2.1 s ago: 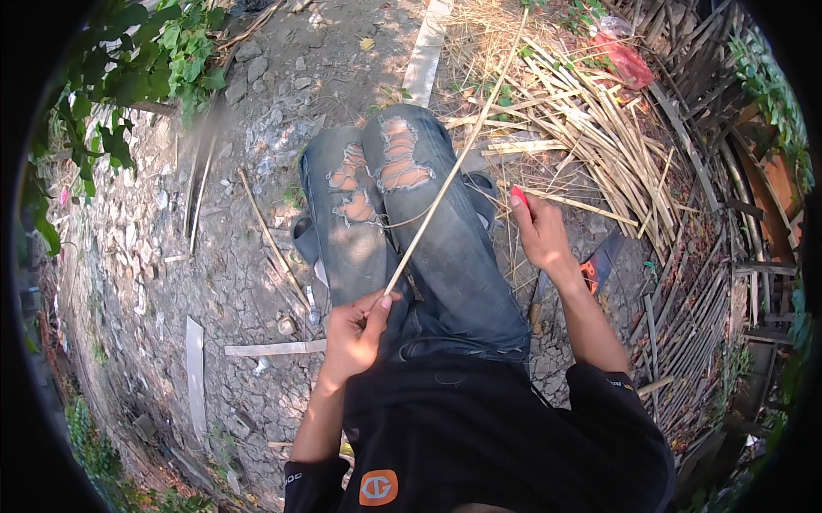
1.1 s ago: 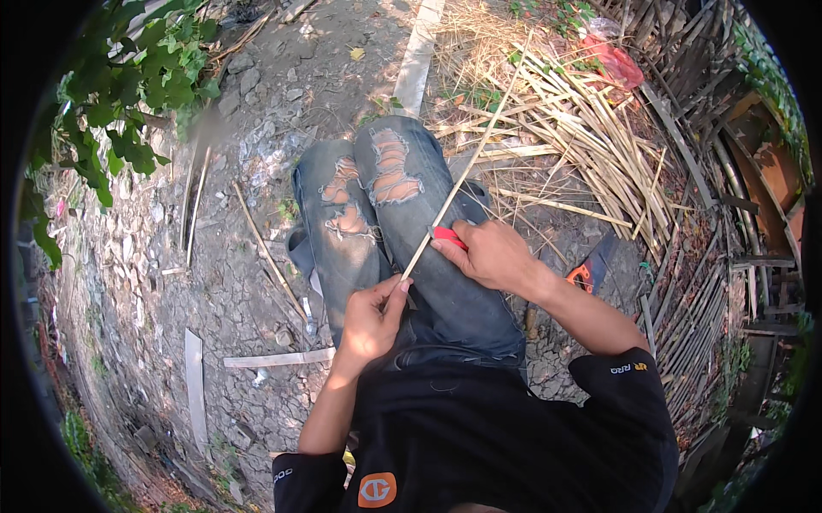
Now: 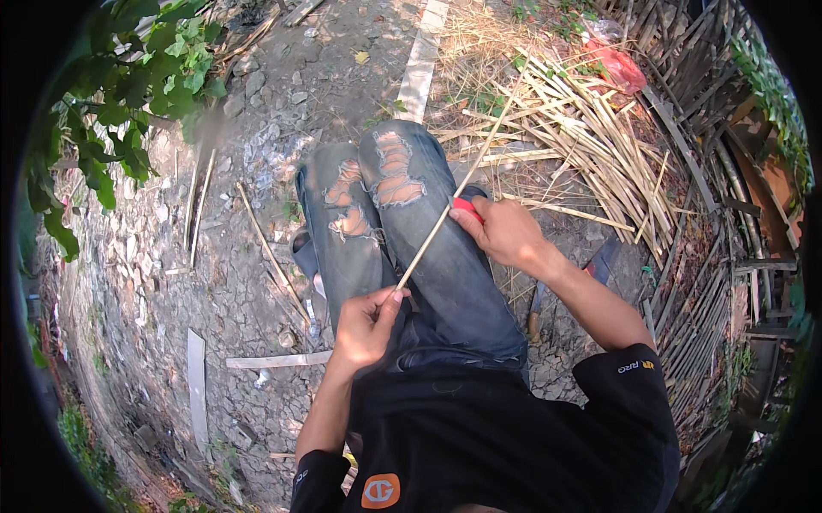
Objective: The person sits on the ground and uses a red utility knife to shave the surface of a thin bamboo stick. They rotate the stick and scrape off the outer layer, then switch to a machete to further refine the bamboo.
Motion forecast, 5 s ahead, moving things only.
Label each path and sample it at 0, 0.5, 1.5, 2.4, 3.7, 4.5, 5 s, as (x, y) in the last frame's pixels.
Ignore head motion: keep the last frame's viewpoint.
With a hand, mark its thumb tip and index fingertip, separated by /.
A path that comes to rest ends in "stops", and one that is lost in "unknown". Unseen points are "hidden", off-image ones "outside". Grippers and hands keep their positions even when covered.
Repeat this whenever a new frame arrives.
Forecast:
thin bamboo stick: (460, 190) (460, 192) (442, 212) (468, 193) (467, 176) stops
red utility knife: (467, 209) (498, 164) (497, 173) (532, 179) (474, 215) (463, 211) (482, 180)
left hand: (397, 296)/(406, 296) (391, 304)/(397, 297) (367, 311)/(377, 309) (384, 312)/(379, 306) (396, 304)/(402, 294) (396, 301)/(401, 295) (396, 303)/(393, 294)
right hand: (456, 213)/(481, 217) (486, 165)/(505, 180) (478, 181)/(481, 159) (522, 150)/(511, 154) (461, 218)/(481, 218) (452, 213)/(473, 214) (468, 181)/(484, 192)

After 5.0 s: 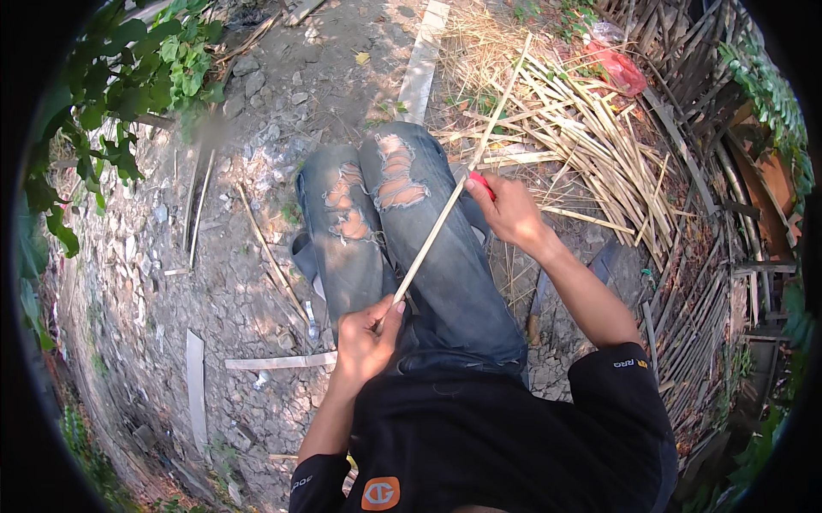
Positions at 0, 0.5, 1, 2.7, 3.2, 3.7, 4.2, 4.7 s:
thin bamboo stick: (462, 182) (469, 192) (462, 211) (482, 209) (496, 175) (492, 159) (471, 175) (456, 220)
red utility knife: (482, 183) (509, 186) (529, 179) (582, 169) (522, 193) (473, 221) (446, 257) (519, 205)
left hand: (395, 307)/(393, 298) (373, 318)/(374, 306) (367, 316)/(369, 308) (385, 331)/(380, 317) (405, 312)/(401, 300) (417, 285)/(414, 273) (418, 281)/(416, 269) (359, 355)/(358, 343)
right hand: (468, 184)/(483, 196) (486, 201)/(512, 193) (490, 187)/(498, 165) (550, 160)/(555, 157) (490, 188)/(489, 167) (464, 228)/(477, 231) (438, 264)/(461, 264) (507, 205)/(515, 221)

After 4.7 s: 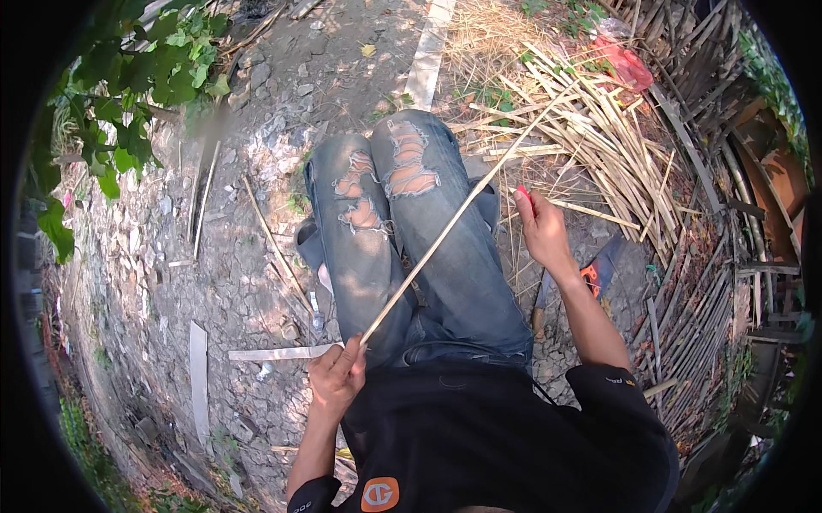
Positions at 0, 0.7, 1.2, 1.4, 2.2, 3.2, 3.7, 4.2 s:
thin bamboo stick: (462, 210) (482, 158) (453, 215) (441, 234) (483, 173) (404, 128) (354, 257) (497, 182)
red utility knife: (525, 196) (458, 235) (479, 212) (528, 175) (482, 228) (448, 240) (537, 197) (509, 201)
left hand: (363, 346)/(363, 333) (420, 275)/(419, 258) (356, 367)/(356, 351) (333, 384)/(333, 372) (396, 299)/(399, 298) (413, 273)/(402, 236) (325, 279)/(323, 256) (414, 285)/(417, 277)
right hand: (513, 196)/(521, 213) (450, 239)/(468, 242) (470, 208)/(483, 219) (518, 175)/(522, 194) (471, 232)/(486, 236) (441, 249)/(442, 225) (543, 200)/(537, 186) (504, 208)/(514, 215)

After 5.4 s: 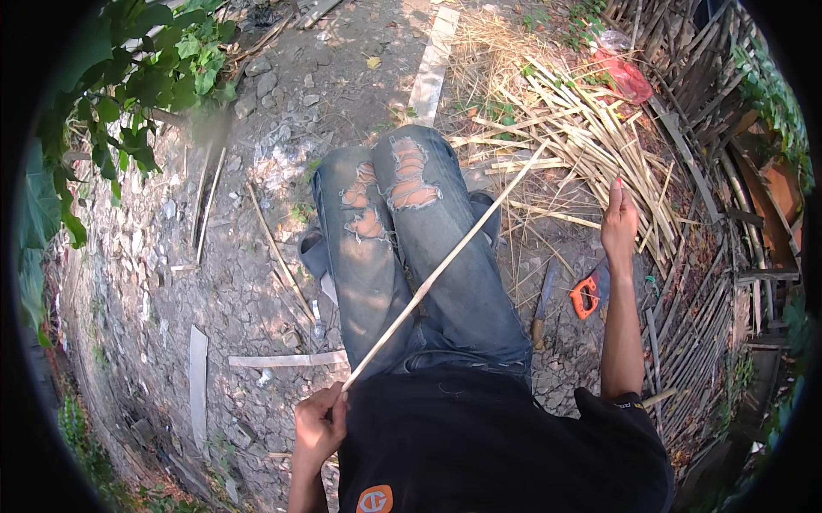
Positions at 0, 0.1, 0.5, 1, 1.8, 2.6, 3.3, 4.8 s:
thin bamboo stick: (443, 267) (469, 249) (484, 231) (461, 210) (439, 248) (414, 292) (408, 296) (313, 339)
red utility knife: (618, 183) (598, 173) (553, 179) (484, 232) (449, 261) (552, 189) (483, 233) (516, 186)
left hand: (341, 395)/(344, 385) (365, 372)/(369, 364) (373, 330)/(376, 324) (430, 278)/(424, 270) (415, 297)/(410, 296) (379, 332)/(379, 330) (386, 321)/(385, 319) (314, 335)/(296, 324)
right hand: (607, 176)/(599, 192) (592, 176)/(583, 190) (522, 176)/(540, 179) (472, 238)/(485, 244) (440, 265)/(470, 268) (550, 193)/(538, 195) (482, 230)/(487, 247) (512, 192)/(517, 187)

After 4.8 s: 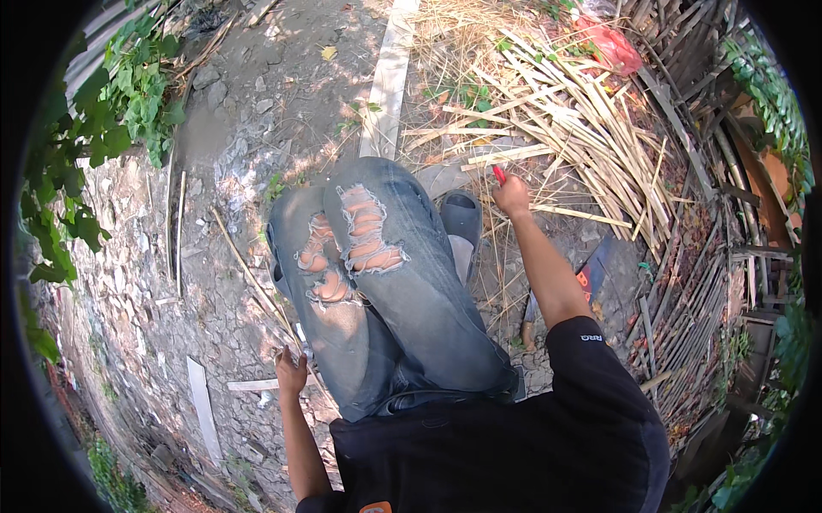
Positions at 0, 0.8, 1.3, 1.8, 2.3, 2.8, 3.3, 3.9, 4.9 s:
thin bamboo stick: (303, 360) (303, 336) (299, 361) (299, 361) hidden hidden hidden hidden hidden
red utility knife: (500, 176) (506, 135) (612, 49) hidden hidden (525, 2) (568, 264) (551, 283) hidden
wide bamboo strip: (511, 156) (529, 135) (591, 67) outside outside (279, 189) (286, 185) (273, 210) (211, 128)
machete with wooden handle: (530, 312) (530, 312) (530, 312) (530, 312) (530, 312) (530, 312) (530, 312) hidden (595, 257)
left hand: (304, 356)/(285, 346) (325, 354)/(311, 336) (296, 315)/(280, 295) (279, 302)/(263, 285) (232, 244)/(199, 205) (281, 175)/(286, 160) (257, 150)/(247, 134) (324, 203)/(320, 199) (225, 117)/(232, 117)
right hand: (496, 186)/(501, 179) (506, 142)/(502, 132) (588, 44)/(591, 35) unknown

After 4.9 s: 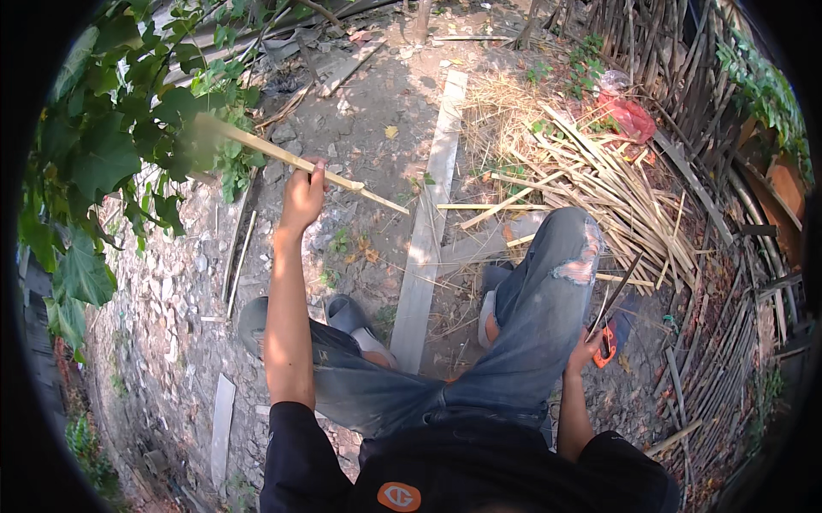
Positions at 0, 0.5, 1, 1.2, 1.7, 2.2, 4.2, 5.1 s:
wide bamboo strip: (312, 168) (383, 189) (381, 186) (379, 184) (382, 176) (387, 168) (373, 190) (363, 191)
machete with wooden handle: (613, 299) (584, 174) (474, 232) (458, 233) (422, 235) (440, 241) (405, 197) (465, 143)
left hand: (324, 163)/(326, 165) (401, 198)/(399, 201) (387, 166)/(394, 174) (374, 158)/(390, 178) (364, 166)/(387, 174) (375, 161)/(397, 182) (385, 157)/(379, 183) (329, 174)/(358, 190)
right hand: (585, 325)/(589, 324) (542, 222)/(552, 211) (464, 261)/(462, 254) (453, 272)/(451, 261) (428, 272)/(430, 267) (440, 277)/(443, 289) (423, 255)/(436, 237) (467, 215)/(447, 248)

